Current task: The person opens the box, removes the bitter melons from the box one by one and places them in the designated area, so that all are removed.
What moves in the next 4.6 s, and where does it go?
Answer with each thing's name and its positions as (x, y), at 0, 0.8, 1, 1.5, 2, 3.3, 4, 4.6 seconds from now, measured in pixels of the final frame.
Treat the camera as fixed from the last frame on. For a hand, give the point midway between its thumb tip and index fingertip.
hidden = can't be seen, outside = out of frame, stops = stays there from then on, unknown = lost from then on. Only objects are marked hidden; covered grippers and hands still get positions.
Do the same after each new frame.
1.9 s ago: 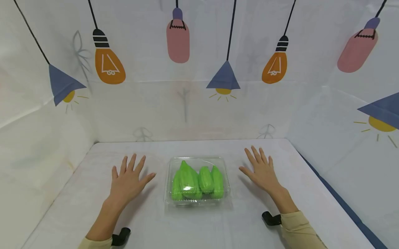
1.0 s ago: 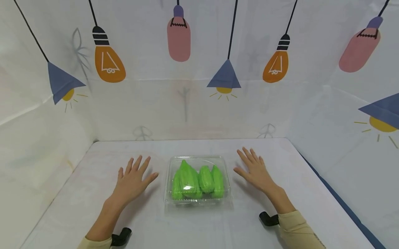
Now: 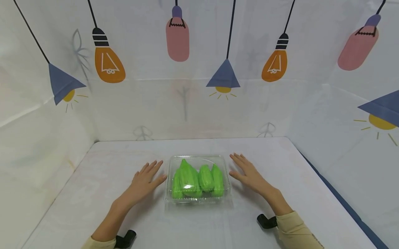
right hand: (232, 165) (228, 169) (228, 169) (228, 170) (227, 171) (229, 173) (230, 178) (230, 182)

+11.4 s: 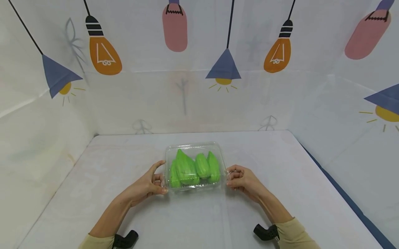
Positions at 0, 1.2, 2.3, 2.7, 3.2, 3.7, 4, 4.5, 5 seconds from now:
left hand: (165, 177) (165, 176) (165, 175) (165, 176) (165, 178) (164, 181) (164, 182) (165, 183) (165, 188)

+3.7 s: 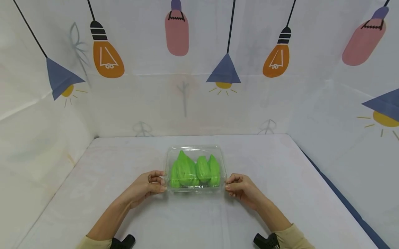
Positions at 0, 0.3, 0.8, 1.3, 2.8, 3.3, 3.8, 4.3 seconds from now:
right hand: (228, 189) (227, 188) (227, 188) (228, 188) (230, 190) (230, 189) (229, 174) (228, 173)

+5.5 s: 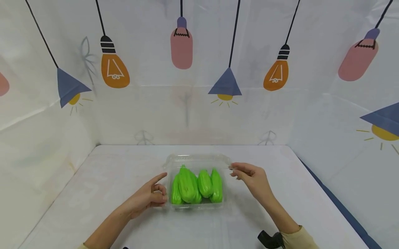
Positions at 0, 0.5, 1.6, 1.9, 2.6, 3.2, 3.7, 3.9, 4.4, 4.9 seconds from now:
clear plastic clamshell box: (197, 183) (198, 181) (198, 179) (198, 178) (199, 175) (198, 173) (198, 173) (199, 174) (199, 176) (199, 179)
right hand: (234, 169) (233, 162) (231, 154) (229, 153) (226, 152) (225, 153) (224, 155) (224, 156) (225, 158) (223, 161)

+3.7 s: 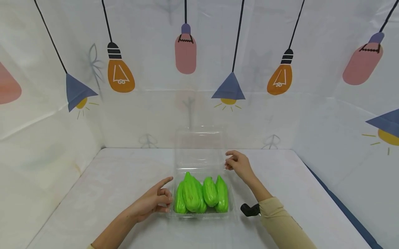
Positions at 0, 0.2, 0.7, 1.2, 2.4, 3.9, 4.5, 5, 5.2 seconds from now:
clear plastic clamshell box: (201, 176) (202, 177) (202, 180) (202, 182) stops
right hand: (227, 159) (228, 160) (228, 161) (227, 164) (230, 162) (214, 171) (208, 184) (204, 189) (204, 192)

